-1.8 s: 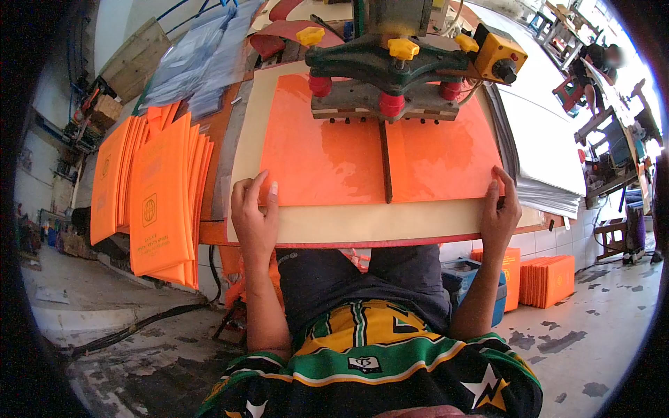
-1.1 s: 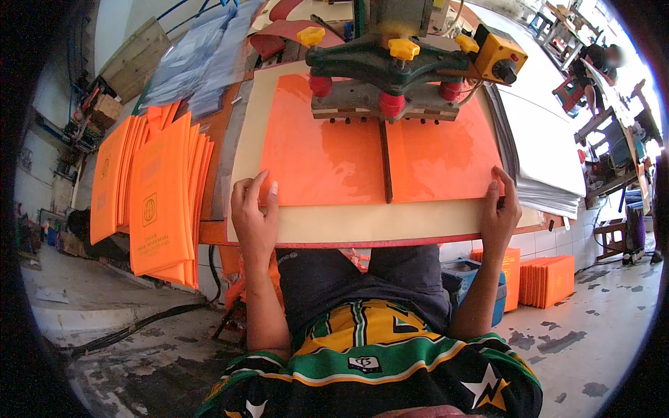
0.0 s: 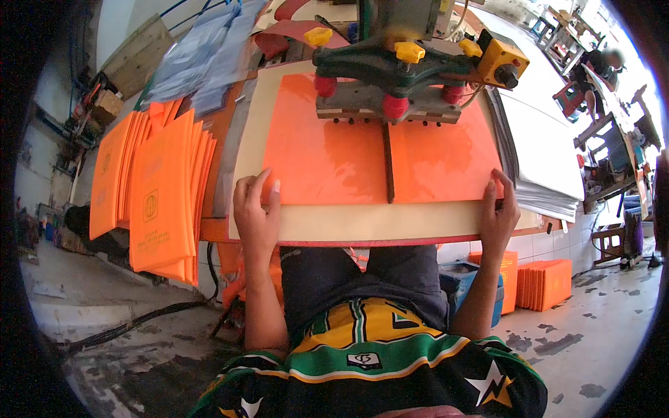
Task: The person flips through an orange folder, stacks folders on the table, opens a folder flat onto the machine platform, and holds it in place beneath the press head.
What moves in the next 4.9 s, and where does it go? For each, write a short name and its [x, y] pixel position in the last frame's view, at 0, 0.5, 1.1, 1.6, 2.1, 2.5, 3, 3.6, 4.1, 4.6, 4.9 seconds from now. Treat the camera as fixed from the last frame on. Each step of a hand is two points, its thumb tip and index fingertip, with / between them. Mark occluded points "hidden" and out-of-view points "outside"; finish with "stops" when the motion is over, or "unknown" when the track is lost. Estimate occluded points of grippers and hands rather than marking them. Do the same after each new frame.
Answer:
left hand: [277, 185]/[267, 171] [277, 185]/[268, 171] [277, 184]/[268, 171] [277, 185]/[268, 171] [278, 184]/[268, 170] [265, 185]/[258, 169] [248, 186]/[239, 165] [272, 165]/[258, 146] [278, 164]/[260, 149] stops
right hand: [494, 182]/[496, 174] [493, 184]/[496, 174] [493, 183]/[496, 174] [493, 183]/[495, 175] [494, 183]/[497, 173] [493, 186]/[497, 176] [494, 196]/[502, 176] [495, 176]/[501, 157] stops

